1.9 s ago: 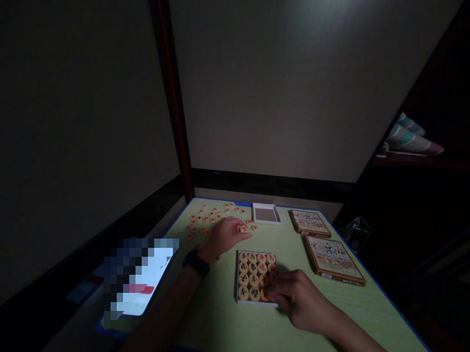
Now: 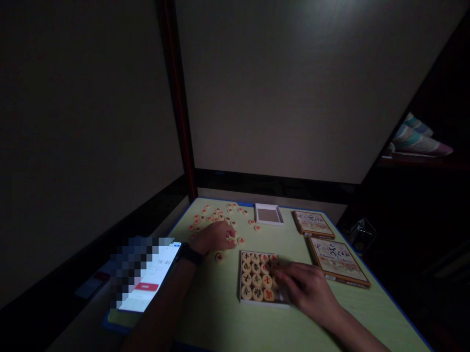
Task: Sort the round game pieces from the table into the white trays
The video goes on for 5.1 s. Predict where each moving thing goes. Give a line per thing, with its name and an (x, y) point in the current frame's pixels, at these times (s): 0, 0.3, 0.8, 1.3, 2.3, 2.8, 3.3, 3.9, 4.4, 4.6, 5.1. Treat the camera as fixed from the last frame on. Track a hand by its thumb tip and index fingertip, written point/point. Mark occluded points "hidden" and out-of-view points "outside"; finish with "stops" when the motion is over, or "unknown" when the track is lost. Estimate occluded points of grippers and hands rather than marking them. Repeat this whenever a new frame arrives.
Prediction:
round wooden piece with red character: (241, 241) (241, 241) (250, 241) (274, 276) (278, 281) stops
round wooden piece with red character: (257, 228) (257, 228) (257, 228) (257, 228) (257, 228) (257, 226) (281, 258) (289, 271) (281, 278) (282, 285) (281, 293)
left hand: (232, 244)/(234, 240) (239, 244)/(240, 242) (253, 244)/(251, 243) (277, 281)/(275, 273) (234, 242)/(233, 237) (232, 247)/(232, 241) (233, 241)/(231, 240) (245, 236)/(242, 237) stops
right hand: (280, 272)/(274, 278) (283, 266)/(276, 268) (282, 267)/(274, 265) (279, 283)/(268, 275) (271, 247)/(266, 249) (261, 230)/(256, 229) (280, 265)/(273, 263) (284, 281)/(278, 273) (283, 289)/(276, 282) (285, 300)/(277, 290) (287, 308)/(276, 300)

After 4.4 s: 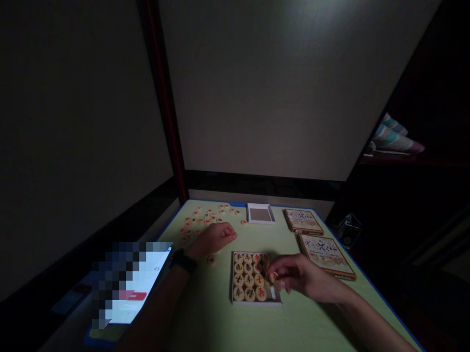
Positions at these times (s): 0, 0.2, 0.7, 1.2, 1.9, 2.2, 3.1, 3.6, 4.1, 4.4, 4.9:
round wooden piece with red character: (272, 277) (273, 284) (273, 292) stops
round wooden piece with red character: hidden hidden hidden hidden (249, 243) (261, 262) (267, 269) stops
left hand: (235, 236)/(233, 238) (235, 236)/(233, 238) (235, 236)/(233, 238) (235, 237)/(232, 239) (254, 255)/(250, 245) (268, 277)/(263, 267) (248, 239)/(246, 245) (245, 240)/(241, 247) (244, 244)/(235, 262) (242, 246)/(234, 261) (241, 250)/(239, 262)
right hand: (274, 288)/(268, 281) (276, 299)/(269, 289) (279, 306)/(268, 299) (280, 306)/(270, 296) (270, 274)/(263, 264) (268, 275)/(257, 262) (268, 304)/(268, 299) (267, 303)/(270, 302) (269, 288)/(268, 288) (288, 256)/(286, 262) (301, 253)/(305, 236)

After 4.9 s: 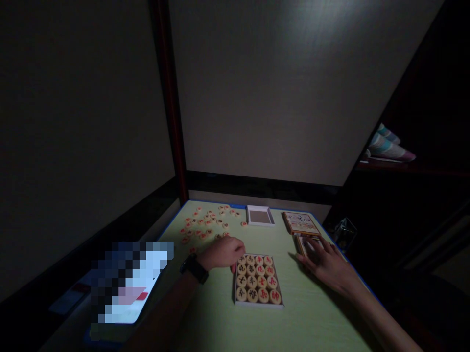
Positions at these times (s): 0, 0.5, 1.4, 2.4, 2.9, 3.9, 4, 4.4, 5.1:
white tray filled with game pieces: (258, 280) (258, 280) (259, 281) (260, 288) (262, 294) hidden hidden hidden hidden
printed game box lid: (318, 252) (317, 251) (260, 255) (260, 265) (264, 271) (268, 252) (270, 248) (273, 241) (277, 233)
left hand: (241, 251)/(239, 263) (244, 252)/(243, 263) (250, 232)/(245, 248) (240, 240)/(241, 249) (244, 252)/(242, 259) (263, 269)/(254, 238) (262, 259)/(254, 235) (262, 251)/(257, 232) (243, 224)/(244, 233)
right hand: (300, 255)/(303, 238) (306, 256)/(307, 237) (255, 252)/(249, 249) (268, 261)/(260, 256) (270, 266)/(260, 262) (277, 267)/(269, 250) (277, 264)/(270, 246) (269, 227)/(268, 230) (268, 237)/(264, 236)

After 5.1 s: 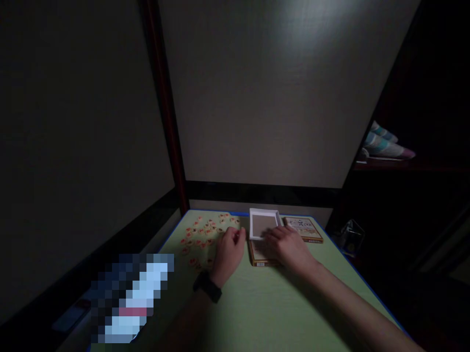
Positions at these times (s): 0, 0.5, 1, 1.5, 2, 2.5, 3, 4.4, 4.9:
printed game box lid: (265, 249) (265, 249) (265, 249) (265, 249) (265, 249) (265, 249) (267, 247) (271, 231) (271, 231)
white tray with gray bottom: (265, 225) (263, 247) (273, 261) (273, 262) (275, 263) (274, 264) (261, 300) (263, 280) (260, 279)
left hand: (243, 232)/(244, 241) (248, 243)/(249, 258) (257, 246)/(252, 263) (256, 244)/(259, 259) (256, 249)/(257, 264) (255, 251)/(250, 268) (241, 271)/(232, 288) (217, 268)/(213, 265) (220, 247)/(218, 250)
right hand: (269, 245)/(265, 243) (270, 255)/(271, 234) (276, 248)/(281, 235) (275, 250)/(279, 237) (277, 248)/(280, 237) (277, 248)/(280, 238) (277, 254)/(271, 238) (265, 298)/(255, 277) (265, 296)/(255, 278)

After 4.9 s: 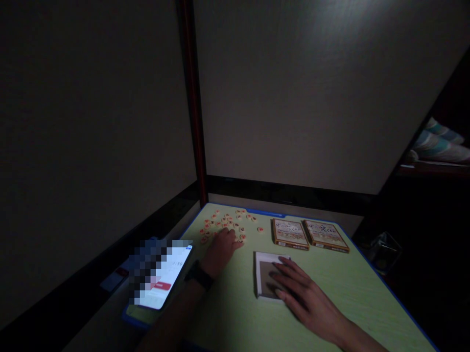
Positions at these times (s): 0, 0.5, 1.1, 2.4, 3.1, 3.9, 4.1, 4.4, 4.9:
left hand: (236, 241)/(234, 243) (209, 249)/(213, 250) (227, 241)/(232, 242) (253, 251)/(251, 258) (219, 231)/(218, 230) (215, 229)/(217, 230) (215, 228)/(217, 230) (215, 228)/(217, 230) (219, 228)/(220, 230)
right hand: (280, 295)/(269, 276) (279, 297)/(268, 280) (277, 301)/(265, 284) (255, 228)/(249, 228) (245, 219)/(239, 221) (231, 223)/(229, 222) (228, 218)/(226, 218) (226, 220)/(225, 222) (230, 220)/(227, 221)

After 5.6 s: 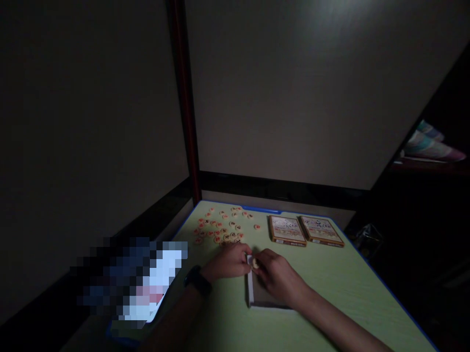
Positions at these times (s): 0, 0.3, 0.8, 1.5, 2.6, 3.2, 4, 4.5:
round wooden game piece: (255, 263) (257, 259) (265, 257) (263, 259) (253, 262) stops
left hand: (247, 269)/(252, 262) (250, 269)/(252, 262) (257, 267)/(253, 261) (252, 266)/(253, 261) (247, 258)/(250, 264) (248, 257)/(249, 264) (244, 249)/(247, 255) (242, 249)/(243, 248)
right hand: (259, 268)/(253, 268) (260, 264)/(255, 260) (268, 263)/(264, 260) (268, 265)/(264, 264) (256, 265)/(251, 258) (256, 265)/(252, 258) (276, 250)/(274, 246) (275, 250)/(272, 246)

